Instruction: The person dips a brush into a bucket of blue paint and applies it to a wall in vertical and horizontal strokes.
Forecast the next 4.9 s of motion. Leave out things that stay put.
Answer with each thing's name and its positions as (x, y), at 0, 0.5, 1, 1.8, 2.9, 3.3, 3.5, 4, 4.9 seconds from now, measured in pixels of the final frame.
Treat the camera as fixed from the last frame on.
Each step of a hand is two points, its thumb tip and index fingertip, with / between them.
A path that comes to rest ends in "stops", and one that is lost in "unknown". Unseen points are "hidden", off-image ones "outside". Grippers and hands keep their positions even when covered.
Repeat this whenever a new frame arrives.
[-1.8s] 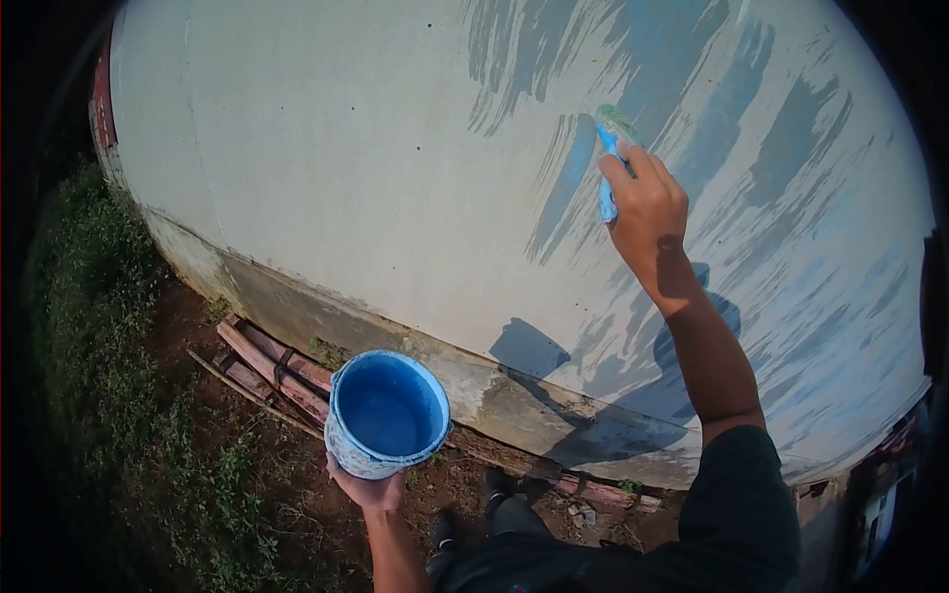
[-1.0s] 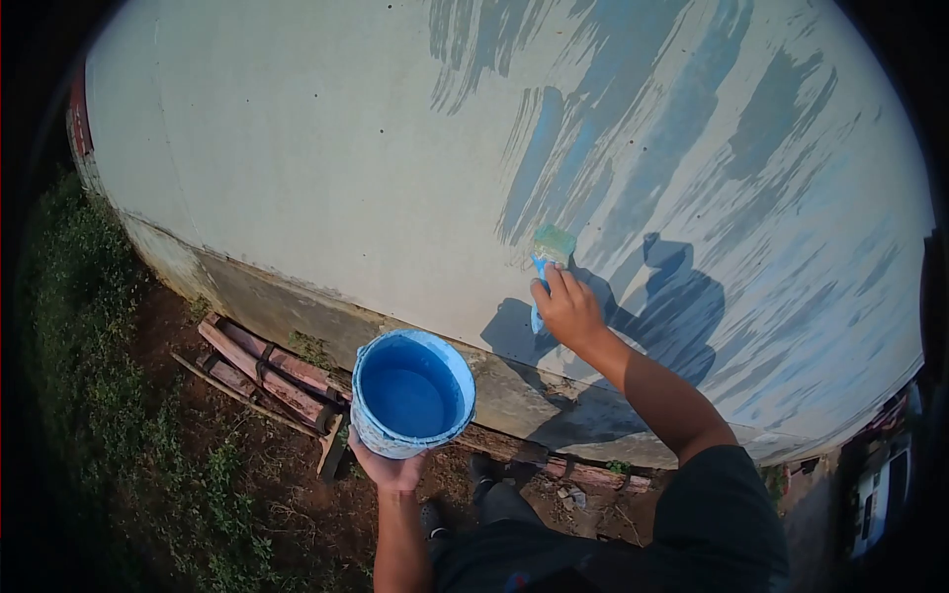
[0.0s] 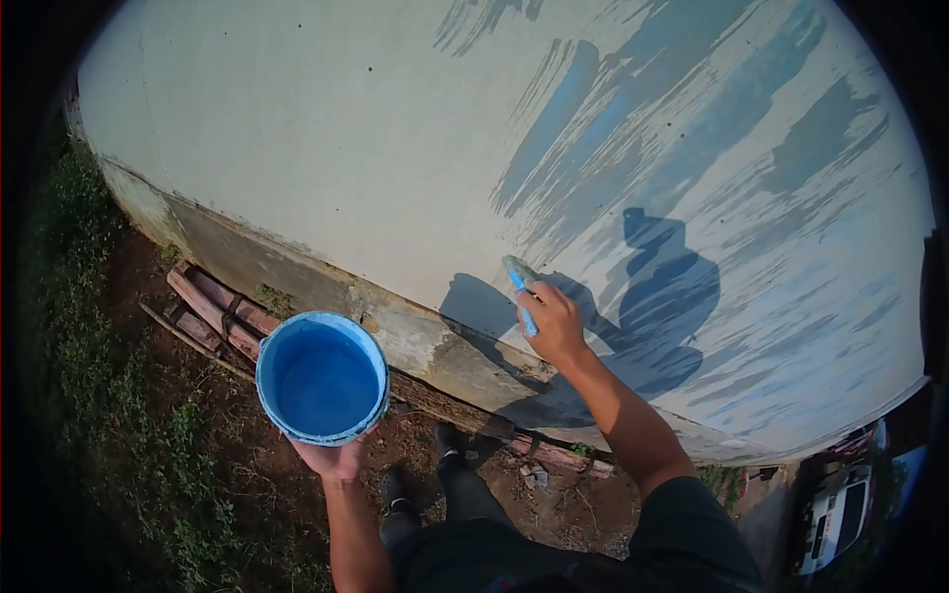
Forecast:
blue paint bucket: (322, 380) (329, 355) (355, 358) (361, 362) (341, 374) (337, 378) (337, 375) (346, 387) (331, 416)
blue-handled paintbrush: (520, 289) (544, 220) (582, 127) (489, 109) (499, 223) (539, 224) (496, 278) (471, 307) (387, 422)
left hand: (278, 416)/(317, 373) (278, 401)/(321, 355) (289, 396)/(334, 352) (285, 399)/(334, 356) (270, 413)/(313, 367) (276, 411)/(314, 371) (275, 408)/(317, 367) (270, 413)/(303, 374) (250, 441)/(275, 390)
right hand: (523, 313)/(517, 297) (556, 241)/(548, 231) (574, 162)/(571, 149) (520, 126)/(504, 106) (500, 247)/(494, 241) (526, 260)/(522, 244) (493, 295)/(488, 286) (475, 311)/(475, 301) (383, 430)/(384, 417)

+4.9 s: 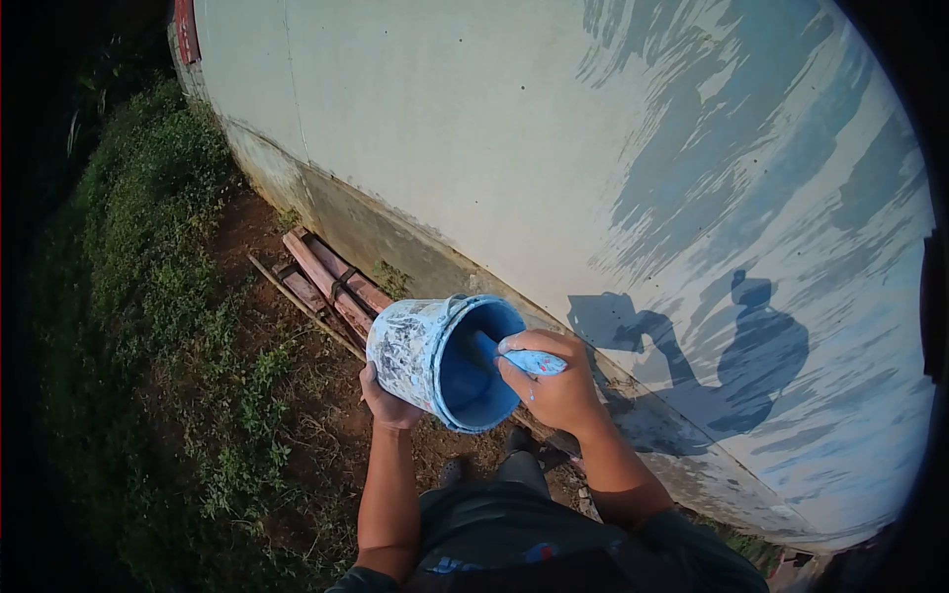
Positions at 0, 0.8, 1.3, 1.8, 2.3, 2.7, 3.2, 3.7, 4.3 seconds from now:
blue paint bucket: (445, 360) (466, 333) (507, 285) (529, 218) (466, 229) (419, 242) (437, 263) (447, 260) (451, 255)
blue-handled paintbrush: (507, 354) (536, 339) (567, 276) (617, 109) (589, 73) (555, 131) (589, 140) (606, 143) (581, 102)
left hand: (363, 363)/(399, 328) (394, 344)/(441, 322) (441, 302)/(495, 281) (462, 237)/(519, 218) (393, 242)/(450, 229) (351, 258)/(404, 240) (367, 273)/(422, 259) (376, 268)/(430, 256) (380, 262)/(434, 251)
right hand: (500, 362)/(507, 348) (540, 344)/(547, 329) (568, 295)/(573, 280) (617, 116)/(623, 105) (583, 89)/(587, 75) (554, 144)/(557, 133) (589, 145)/(595, 135) (607, 152)/(611, 143) (582, 112)/(586, 101)

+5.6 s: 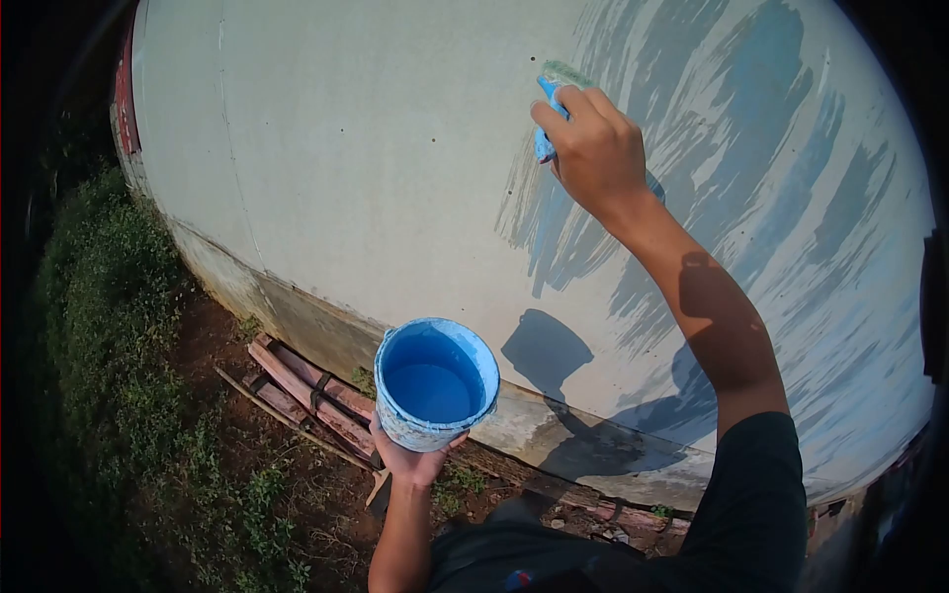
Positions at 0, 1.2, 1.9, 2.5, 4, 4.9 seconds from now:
blue paint bucket: (434, 382) (400, 393) (418, 400) (427, 406) (407, 427) (439, 408)
blue-handled paintbrush: (555, 104) (502, 335) (543, 332) (534, 372) (489, 416) (502, 419)
left hand: (372, 407)/(420, 378) (351, 422)/(397, 392) (365, 423)/(414, 395) (375, 426)/(423, 401) (331, 442)/(362, 405) (376, 426)/(410, 399)
right hand: (553, 132)/(547, 128) (505, 350)/(503, 346) (542, 353)/(536, 341) (537, 373)/(536, 365) (500, 412)/(505, 403) (507, 434)/(512, 416)

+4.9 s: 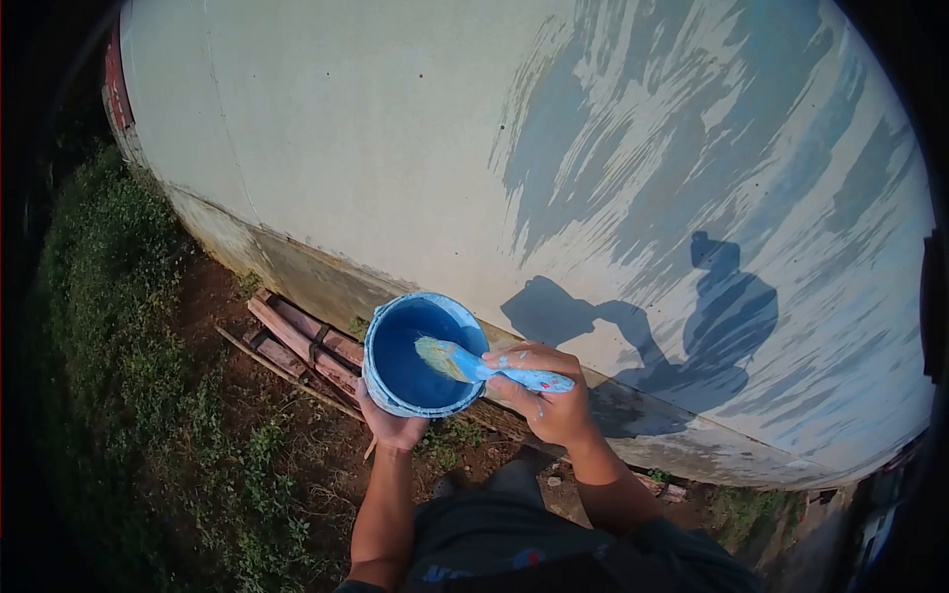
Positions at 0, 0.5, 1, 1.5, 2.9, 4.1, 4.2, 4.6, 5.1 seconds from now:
blue paint bucket: (426, 356) (427, 354) (423, 356) (449, 361) (432, 384) (454, 390) (454, 389) (467, 388) (467, 380)
blue-handled paintbrush: (485, 368) (480, 366) (483, 360) (504, 376) (564, 313) (612, 345) (634, 319) (602, 371) (638, 284)
left hand: (360, 375)/(396, 346) (362, 370)/(403, 342) (363, 374)/(405, 349) (381, 374)/(423, 351) (375, 390)/(410, 368) (390, 391)/(428, 372) (393, 391)/(431, 373) (404, 386)/(443, 368) (404, 379)/(445, 364)
right hand: (491, 384)/(496, 365) (510, 371)/(507, 358) (512, 389)/(497, 378) (528, 392)/(525, 373) (564, 331)/(563, 339) (598, 356)/(596, 357) (619, 336)/(622, 332) (593, 383)/(603, 379) (625, 310)/(634, 303)

